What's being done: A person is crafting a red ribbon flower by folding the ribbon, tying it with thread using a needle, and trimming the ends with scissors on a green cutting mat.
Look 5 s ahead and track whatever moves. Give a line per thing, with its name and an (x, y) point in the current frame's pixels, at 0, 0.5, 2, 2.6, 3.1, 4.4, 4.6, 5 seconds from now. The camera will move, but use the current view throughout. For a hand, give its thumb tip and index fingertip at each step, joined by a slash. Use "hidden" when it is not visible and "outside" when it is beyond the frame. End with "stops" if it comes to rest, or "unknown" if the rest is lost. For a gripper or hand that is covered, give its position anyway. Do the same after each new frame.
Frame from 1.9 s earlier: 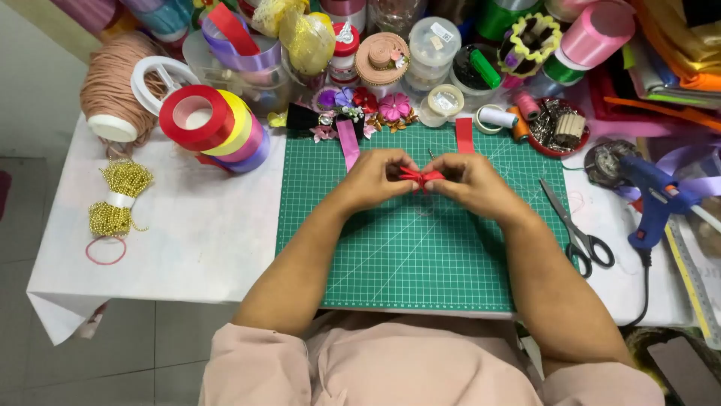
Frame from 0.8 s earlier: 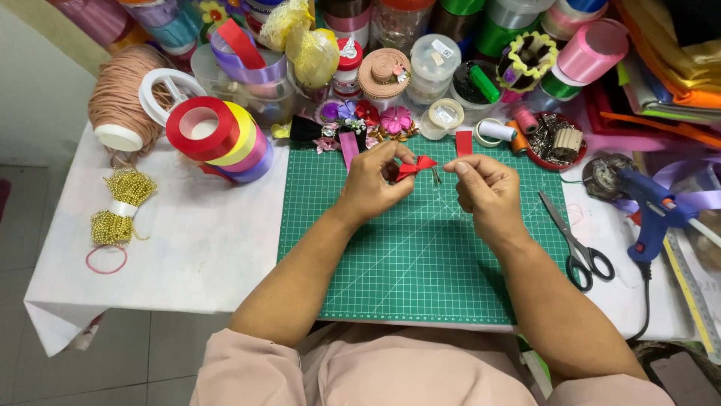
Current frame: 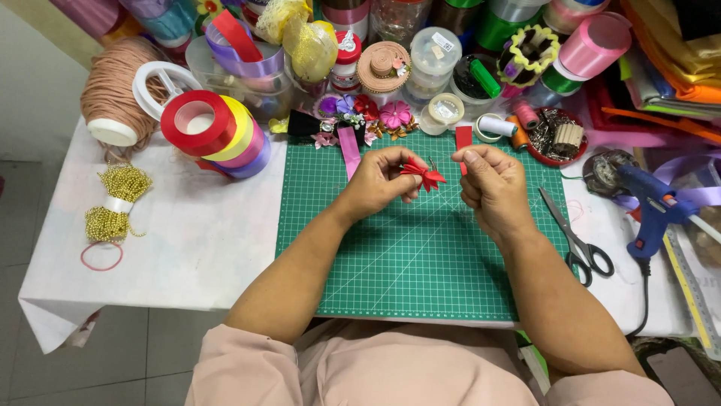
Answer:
red ribbon flower: (425, 177) (415, 211) (399, 171) (403, 169) (407, 156) (422, 173) (422, 175) (427, 163)
black-handled scissors: (576, 242) (576, 242) (573, 245) (515, 241) (460, 235) (559, 227) stops
left hand: (418, 180)/(427, 167) (422, 199)/(424, 203) (399, 158)/(404, 161) (401, 159)/(404, 160) (395, 152)/(406, 148) (419, 175)/(424, 165) (418, 175)/(423, 163) (419, 173)/(420, 146)
right hand: (466, 153)/(453, 154) (450, 157)/(444, 159) (581, 273)/(598, 266) (520, 277)/(504, 284) (467, 266)/(472, 268) (438, 163)/(428, 155) (439, 164)/(432, 151) (436, 166)/(437, 149)

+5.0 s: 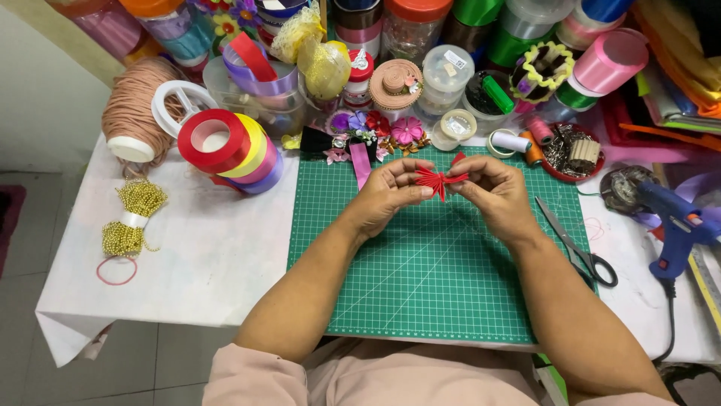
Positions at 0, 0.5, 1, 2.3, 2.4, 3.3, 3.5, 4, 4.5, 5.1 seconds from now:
red ribbon flower: (439, 182) (444, 188) (450, 197) (439, 184) (440, 185) (442, 177) (440, 180) (434, 187) (446, 203) (419, 187)
sewing needle with thread: hidden hidden hidden hidden hidden hidden hidden hidden (458, 177) (601, 133)
left hand: (432, 192)/(432, 165) (429, 187)/(438, 174) (428, 188)/(438, 188) (424, 171)/(427, 165) (423, 171)/(423, 162) (434, 176)/(430, 171) (437, 176)/(431, 169) (430, 175)/(427, 170) (441, 193)/(439, 188) (412, 176)/(411, 183)
right hand: (449, 185)/(450, 168) (452, 182)/(456, 172) (450, 188)/(450, 180) (437, 190)/(439, 171) (436, 191)/(439, 172) (436, 182)/(441, 168) (432, 185)/(438, 170) (446, 171)/(436, 171) (471, 161)/(456, 160) (620, 124)/(604, 128)

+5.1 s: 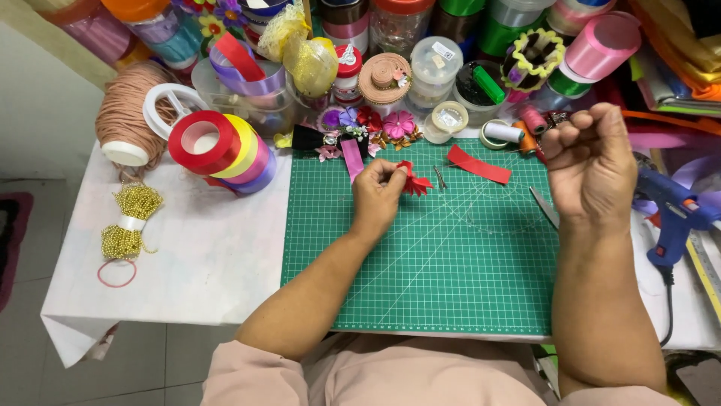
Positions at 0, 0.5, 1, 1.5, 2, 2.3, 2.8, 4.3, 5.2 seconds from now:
red ribbon flower: (412, 180) (387, 165) (421, 185) (443, 204) (453, 190) (448, 161) (454, 173) (456, 179) (454, 180)
sewing needle with thread: (594, 120) (664, 104) hidden hidden hidden hidden hidden hidden hidden
left hand: (405, 170)/(404, 177) (379, 153)/(379, 159) (418, 168)/(418, 166) (441, 187)/(440, 188) (453, 192)/(443, 184) (459, 161)/(450, 145) (455, 168)/(451, 158) (460, 183)/(462, 170) (457, 174)/(456, 165)
right hand: (612, 109)/(597, 114) (692, 96)/(670, 104) (503, 158)/(507, 142) (445, 189)/(437, 181) (445, 176)/(447, 166) (457, 149)/(455, 149) (458, 159)/(456, 157) (466, 173)/(467, 173) (456, 172)/(458, 172)

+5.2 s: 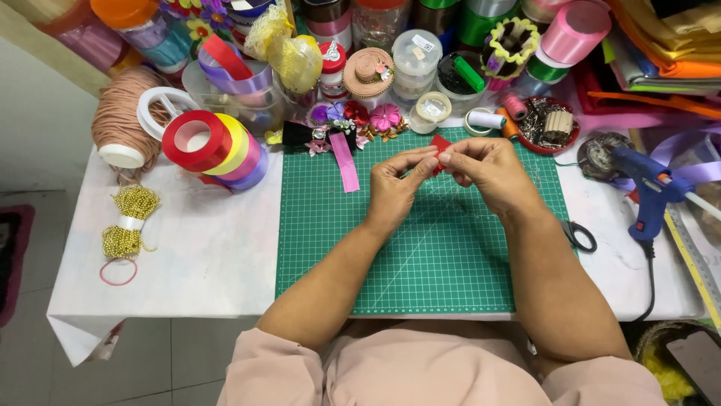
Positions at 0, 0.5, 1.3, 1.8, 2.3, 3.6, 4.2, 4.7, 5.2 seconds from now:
red ribbon flower: (436, 165) (436, 166) (436, 167) (437, 170) (444, 169) (429, 158) stops
left hand: (438, 158)/(438, 150) (440, 159)/(437, 152) (439, 160)/(436, 153) (439, 158)/(438, 153) (447, 171)/(444, 157) (431, 151)/(432, 144) (430, 151)/(425, 140) stops
right hand: (438, 157)/(440, 157) (439, 160)/(441, 158) (441, 163)/(440, 165) (439, 167)/(440, 166) (441, 162)/(440, 158) (430, 148)/(432, 140) (432, 146)/(426, 142) (429, 148)/(421, 145) (437, 150)/(432, 142)

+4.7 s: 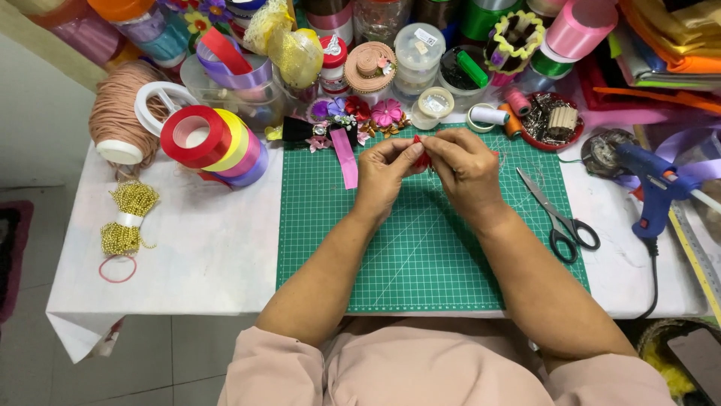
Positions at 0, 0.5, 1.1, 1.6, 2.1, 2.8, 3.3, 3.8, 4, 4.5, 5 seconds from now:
red ribbon flower: (421, 156) (427, 157) (427, 156) (430, 156) (430, 158) (433, 155) (427, 156) (441, 179) (441, 181) (441, 184) (439, 172)
left hand: (423, 144)/(423, 139) (428, 145)/(426, 141) (430, 147)/(426, 142) (428, 146)/(426, 141) (430, 150)/(428, 145) (431, 150)/(428, 140) (427, 147)/(428, 140) (442, 166)/(443, 163) (441, 168)/(443, 167) (440, 170)/(442, 166) (437, 162)/(437, 155)
right hand: (429, 144)/(420, 141) (437, 146)/(432, 138) (434, 145)/(429, 146) (444, 139)/(437, 136) (432, 154)/(429, 145) (434, 151)/(433, 147) (430, 147)/(428, 146) (448, 153)/(438, 145) (446, 166)/(440, 155) (439, 167)/(437, 161) (445, 152)/(441, 147)

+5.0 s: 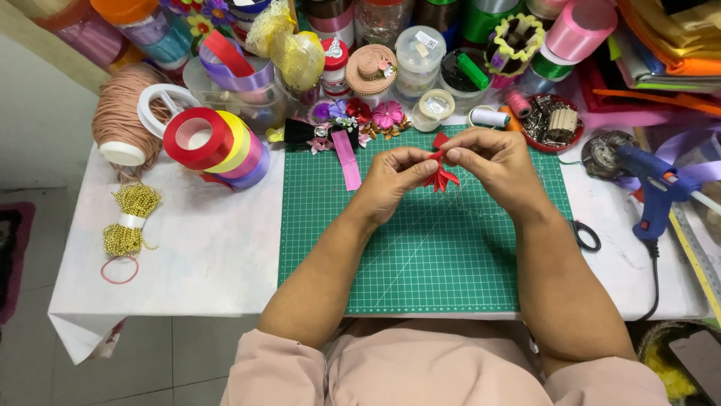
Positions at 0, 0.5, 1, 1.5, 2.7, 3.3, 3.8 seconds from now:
red ribbon flower: (440, 174) (434, 166) (437, 168) (438, 174) (433, 167) (422, 171) (354, 125)
sewing needle with thread: hidden hidden hidden hidden hidden (442, 162) (511, 122)
left hand: (439, 164)/(439, 157) (433, 157)/(429, 150) (439, 164)/(436, 154) (437, 164)/(437, 156) (432, 155)/(434, 152) (419, 156)/(423, 157) (342, 116)/(348, 107)
right hand: (447, 154)/(442, 149) (434, 161)/(435, 156) (435, 162)/(432, 153) (433, 157)/(436, 157) (450, 145)/(440, 140) (445, 158)/(439, 153) (515, 122)/(512, 123)

